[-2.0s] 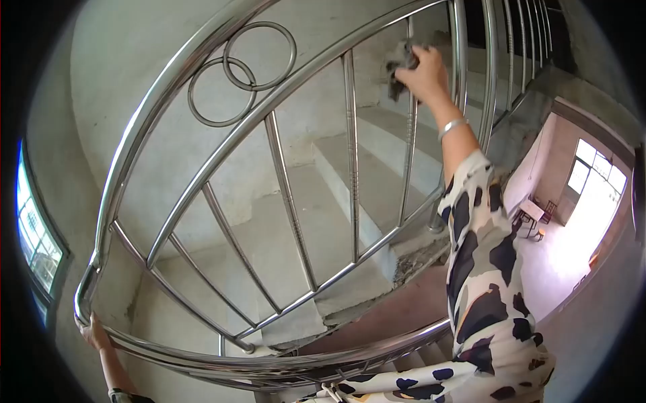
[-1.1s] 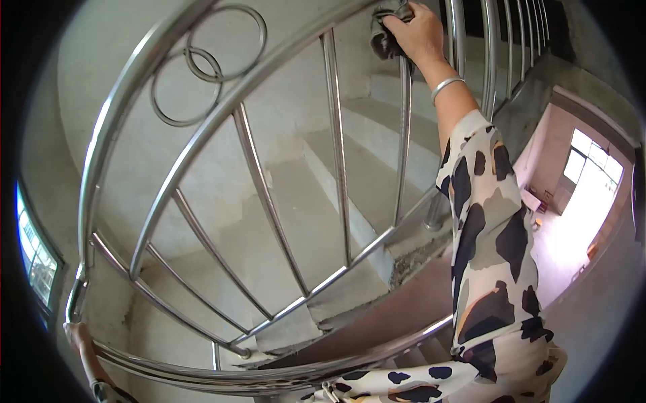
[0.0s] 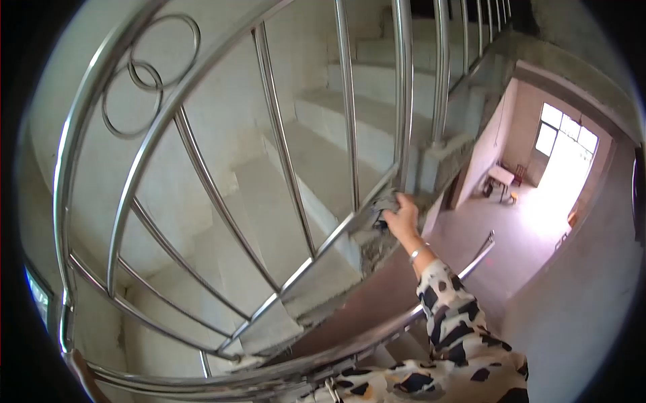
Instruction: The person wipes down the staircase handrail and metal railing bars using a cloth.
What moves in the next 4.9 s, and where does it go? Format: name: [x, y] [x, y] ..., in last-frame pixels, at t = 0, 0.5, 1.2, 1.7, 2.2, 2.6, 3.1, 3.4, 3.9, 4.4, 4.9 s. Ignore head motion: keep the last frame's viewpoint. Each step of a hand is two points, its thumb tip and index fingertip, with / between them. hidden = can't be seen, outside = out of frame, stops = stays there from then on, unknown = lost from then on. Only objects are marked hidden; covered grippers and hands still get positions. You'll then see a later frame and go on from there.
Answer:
grey cleaning cloth: [385, 207] outside [397, 200] [386, 194] [355, 213] [358, 231] [363, 222] [364, 190] [350, 228] [330, 227] [359, 217]
left hand: [73, 326]/[70, 327] [67, 316]/[65, 319] [80, 314]/[77, 316] [78, 321]/[75, 324] [71, 330]/[69, 333] [69, 335]/[67, 338] unknown
right hand: [388, 209]/[393, 196] outside [399, 201]/[407, 190] [369, 204]/[382, 194] [367, 208]/[372, 203] [364, 207]/[374, 205] [365, 216]/[371, 206] [366, 201]/[366, 189] [347, 254]/[352, 247] [326, 256]/[326, 248] [367, 205]/[382, 203]

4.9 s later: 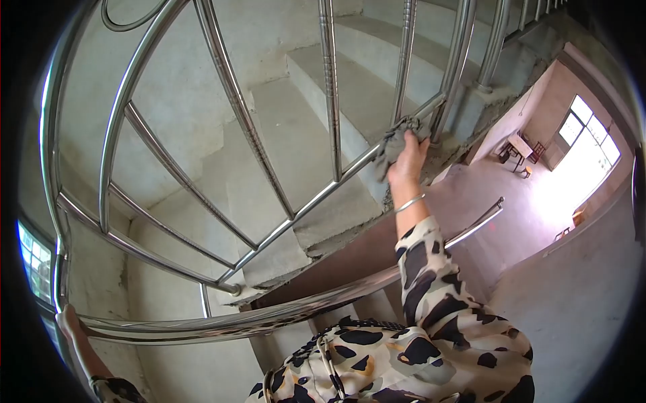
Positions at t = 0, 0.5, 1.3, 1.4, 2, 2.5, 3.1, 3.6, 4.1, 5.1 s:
grey cleaning cloth: [397, 142] [321, 212] [303, 150] [320, 182] [346, 160] [311, 230] [272, 258] [284, 220] [299, 245] [259, 265]
right hand: [410, 130]/[422, 133] [345, 185]/[346, 180] [294, 170]/[293, 162] [309, 202]/[309, 198] [356, 153]/[355, 137] [330, 217]/[329, 210] [280, 241]/[277, 243] [267, 240]/[264, 236] [300, 232]/[303, 227] [259, 245]/[255, 248]

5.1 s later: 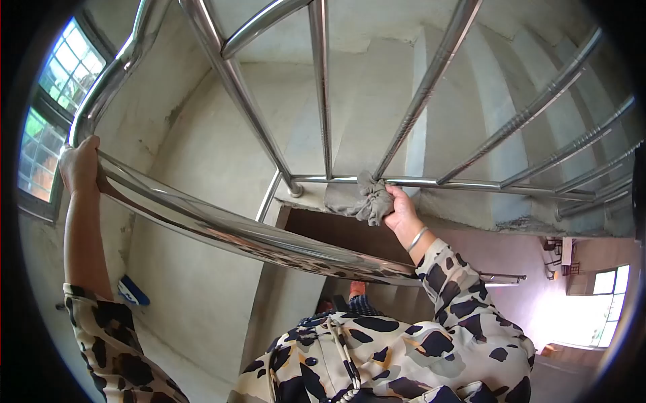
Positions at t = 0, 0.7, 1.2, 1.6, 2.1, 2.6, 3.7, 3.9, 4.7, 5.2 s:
grey cleaning cloth: [370, 200] [302, 186] [306, 177] [294, 192] [264, 204] [259, 212] [414, 283] [424, 281] [282, 266] [322, 279]
left hand: [91, 143]/[82, 148] [90, 144]/[84, 147] [94, 139]/[86, 142] [94, 139]/[85, 142] [94, 142]/[87, 144] [92, 139]/[85, 144] [91, 139]/[98, 152] [96, 134]/[103, 139] [98, 136]/[103, 150] [99, 128]/[104, 142]
right hand: [386, 183]/[378, 181] [300, 179]/[301, 178] [296, 185]/[296, 178] [304, 194]/[303, 188] [259, 208]/[259, 210] [261, 220]/[242, 217] [430, 300]/[437, 287] [427, 283]/[432, 279] [310, 267]/[311, 253] [332, 284]/[335, 275]

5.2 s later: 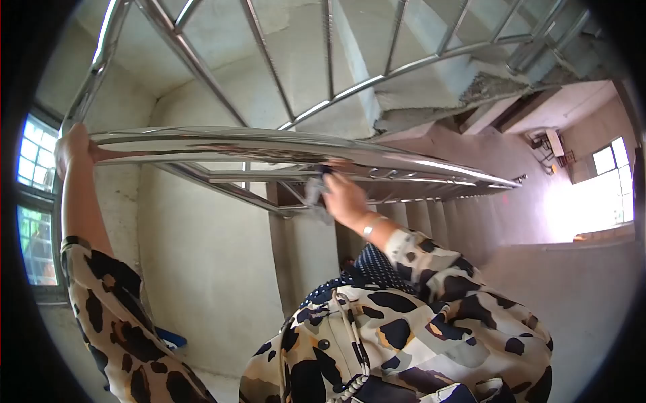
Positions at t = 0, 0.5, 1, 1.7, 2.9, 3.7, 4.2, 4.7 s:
grey cleaning cloth: [317, 193] [373, 205] [358, 147] [387, 135] [379, 178] [128, 163] [203, 189] [219, 186]
left hand: [81, 129]/[87, 141] [79, 131]/[85, 143] [79, 134]/[83, 148] [76, 131]/[77, 147] [72, 143]/[77, 149] [74, 134]/[66, 153] stops
right hand: [329, 194]/[328, 183] [380, 210]/[381, 200] [371, 170]/[367, 147] [388, 147]/[388, 138] [395, 157]/[389, 158] [163, 217]/[160, 211] [207, 193]/[208, 175] [226, 187]/[217, 165]

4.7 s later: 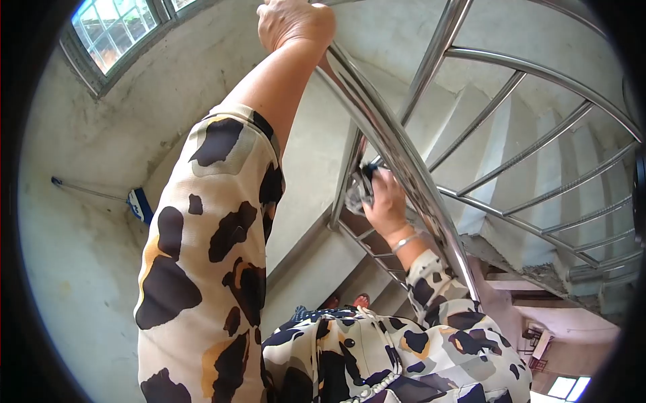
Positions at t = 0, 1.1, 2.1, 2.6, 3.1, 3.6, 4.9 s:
grey cleaning cloth: [360, 187] [347, 190] [339, 204] [329, 214] [378, 242] [358, 239] [371, 241]
left hand: [312, 8]/[276, 6] [316, 14]/[301, 26] [305, 9]/[283, 15] [307, 7]/[288, 13] [305, 5]/[296, 25] [301, 3]/[293, 17] [310, 6]/[290, 14]
right hand: [365, 193]/[375, 173] [338, 190]/[354, 179] [341, 201]/[344, 196] [334, 215]/[337, 208] [384, 242]/[391, 233] [359, 236]/[363, 232] [371, 253]/[378, 239]

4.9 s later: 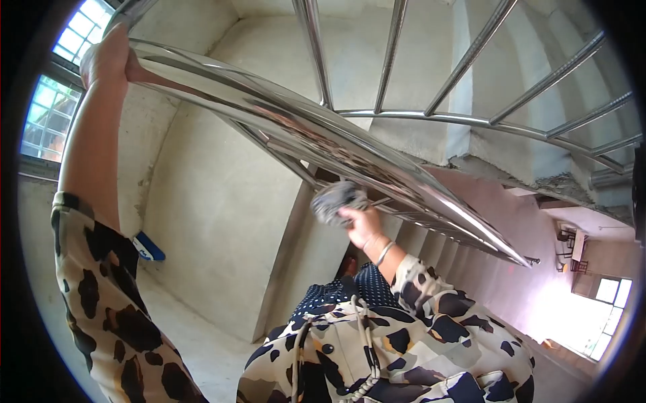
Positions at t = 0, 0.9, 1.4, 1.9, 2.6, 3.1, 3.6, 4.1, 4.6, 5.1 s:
grey cleaning cloth: [337, 203] [409, 220] [408, 213] [420, 222] [447, 235] [438, 224] [416, 222] [417, 214] [614, 175] [561, 83]
left hand: [128, 24]/[124, 40] [123, 24]/[124, 47] [125, 28]/[126, 43] [123, 26]/[121, 43] [116, 27]/[116, 43] [122, 24]/[121, 44] [121, 28]/[119, 51] [125, 27]/[125, 45] [124, 29]/[105, 52] [118, 32]/[102, 50]
right hand: [341, 216]/[345, 197] [418, 235]/[421, 220] [420, 213]/[430, 204] [430, 233]/[433, 221] [450, 246]/[450, 241] [450, 221]/[455, 218] [433, 224]/[439, 215] [422, 217]/[428, 204] [606, 192]/[608, 175] [550, 79]/[558, 86]

